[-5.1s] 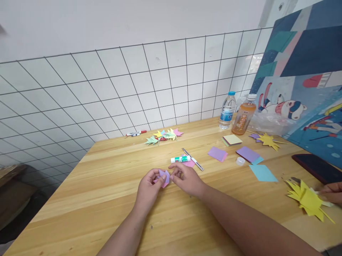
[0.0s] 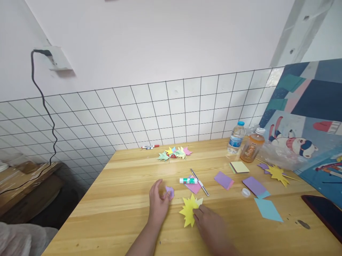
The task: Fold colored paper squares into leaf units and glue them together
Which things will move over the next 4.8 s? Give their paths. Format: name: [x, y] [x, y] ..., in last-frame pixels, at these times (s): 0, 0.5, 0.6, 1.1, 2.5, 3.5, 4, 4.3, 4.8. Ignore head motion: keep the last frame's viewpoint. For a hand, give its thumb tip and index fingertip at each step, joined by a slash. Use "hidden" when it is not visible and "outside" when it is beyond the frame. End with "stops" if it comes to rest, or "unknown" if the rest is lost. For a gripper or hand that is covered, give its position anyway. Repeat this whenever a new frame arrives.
green and white glue stick: [189, 181] [189, 181] [189, 181] [189, 181] [202, 184] [200, 198] [198, 198] [198, 196] [199, 194]
left hand: [168, 191]/[163, 180] [175, 200]/[177, 194] [180, 206]/[183, 200] [186, 217]/[190, 209] [187, 213]/[187, 210] [203, 237]/[199, 213] [202, 237]/[199, 212] [201, 236]/[199, 213] [193, 220]/[196, 208]
right hand: [198, 213]/[196, 217] [198, 213]/[197, 218] [198, 214]/[196, 216] [205, 207]/[202, 204] [204, 182]/[202, 180] [192, 195]/[195, 199] [191, 195]/[194, 198] [191, 194]/[195, 197] [193, 192]/[196, 197]

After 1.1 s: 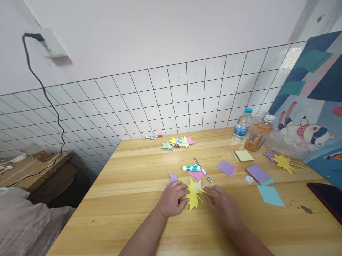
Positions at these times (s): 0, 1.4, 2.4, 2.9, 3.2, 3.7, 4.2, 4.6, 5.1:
green and white glue stick: [192, 169] [205, 172] [201, 184] [199, 184] [199, 183] [200, 181] [203, 181] [201, 181] [196, 184]
left hand: [188, 201]/[192, 195] [189, 198]/[189, 195] [204, 219]/[201, 198] [203, 219]/[201, 197] [203, 217]/[201, 198] [195, 204]/[198, 193] [191, 195]/[195, 189] stops
right hand: [207, 193]/[205, 190] [206, 170]/[204, 168] [195, 182]/[197, 186] [193, 182]/[196, 185] [194, 181]/[197, 184] [195, 179]/[199, 184] [199, 175]/[202, 180] [196, 177]/[200, 182] [193, 181]/[198, 185]

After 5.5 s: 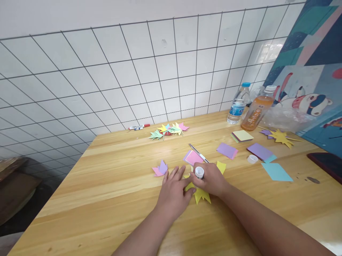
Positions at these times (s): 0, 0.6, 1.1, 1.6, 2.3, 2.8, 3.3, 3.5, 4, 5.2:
green and white glue stick: [199, 173] [203, 177] [209, 179] [241, 156] [230, 149] [245, 143] stops
small yellow paper piece: [221, 167] [221, 167] [221, 167] [221, 167] [221, 167] [223, 176] [206, 178] [201, 186] [203, 186] [203, 182]
left hand: [192, 190]/[195, 178] [199, 196]/[195, 176] [200, 196]/[195, 176] [198, 196]/[194, 176] [192, 195]/[195, 176] [192, 196]/[191, 189] [193, 197]/[193, 173] [184, 192]/[190, 176] [199, 200]/[202, 190] [205, 208]/[203, 189]
right hand: [193, 173]/[197, 176] [196, 177]/[200, 179] [202, 178]/[203, 178] [235, 145]/[224, 151] [225, 152]/[221, 145] [227, 170]/[220, 167] [207, 170]/[205, 173] [202, 177]/[201, 175] [202, 180]/[203, 176] [203, 186]/[205, 174]

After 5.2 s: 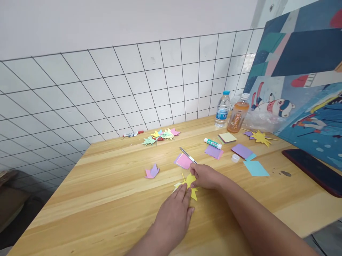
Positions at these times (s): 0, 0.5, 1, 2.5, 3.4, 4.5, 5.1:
yellow paper maple leaf: [189, 185] [190, 184] [187, 189] [176, 191] [176, 178] [172, 178] [179, 165]
left hand: [193, 206]/[192, 189] [193, 206]/[193, 190] [171, 194]/[185, 192] [173, 177]/[170, 166] [178, 180]/[172, 167] [172, 178]/[163, 162] [150, 169]/[145, 161]
right hand: [193, 186]/[195, 174] [191, 180]/[196, 173] [190, 174]/[182, 176] [177, 185]/[176, 180] [178, 178]/[179, 177] [183, 177]/[180, 181] [188, 167]/[187, 169]

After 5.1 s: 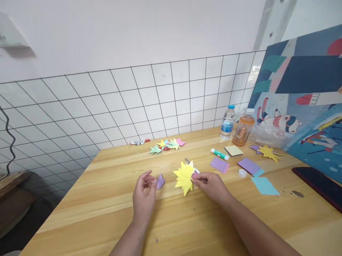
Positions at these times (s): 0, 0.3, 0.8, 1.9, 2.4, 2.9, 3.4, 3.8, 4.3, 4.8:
purple and pink folded paper leaf units: [159, 182] [159, 182] [157, 180] [168, 185] [166, 180] [177, 186] [171, 180] [168, 179] stops
yellow paper maple leaf: [185, 177] [183, 155] [180, 144] stops
pink paper square: [195, 176] [195, 176] [195, 176] [195, 176] [195, 176] [195, 176] [189, 172] [190, 172] [172, 192] [173, 186]
left hand: [156, 179]/[152, 172] [155, 177]/[152, 172] [158, 181]/[157, 174] [169, 191]/[170, 184] [162, 179]/[161, 180] [172, 188]/[173, 189] [174, 194]/[176, 183] [179, 192]/[180, 199] [170, 186]/[174, 182] [171, 185]/[173, 182]
right hand: [194, 179]/[192, 182] [190, 158]/[189, 161] [181, 151]/[181, 152] [194, 176]/[192, 174] [180, 186]/[180, 174] [182, 185]/[179, 183] [193, 176]/[194, 179] [195, 177]/[194, 178] [180, 194]/[178, 196] [178, 194]/[175, 194]

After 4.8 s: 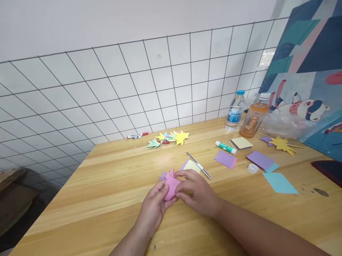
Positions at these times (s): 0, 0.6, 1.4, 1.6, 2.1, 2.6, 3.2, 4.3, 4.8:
pink paper square: [172, 187] [176, 185] [177, 185] [177, 183] [176, 182] [177, 179] [175, 182] stops
left hand: [170, 185]/[172, 180] [180, 190]/[180, 185] [177, 190]/[180, 191] [176, 189]/[179, 188] [175, 188]/[178, 187] [177, 187]/[177, 191] [169, 183]/[176, 182] [174, 186]/[174, 181] [177, 188]/[174, 183]
right hand: [178, 194]/[176, 195] [180, 184]/[181, 186] [179, 188]/[183, 189] [178, 191]/[177, 184] [180, 183]/[186, 184] [185, 172]/[191, 178] [183, 177]/[186, 179] [179, 196]/[176, 194] [179, 194]/[175, 192]

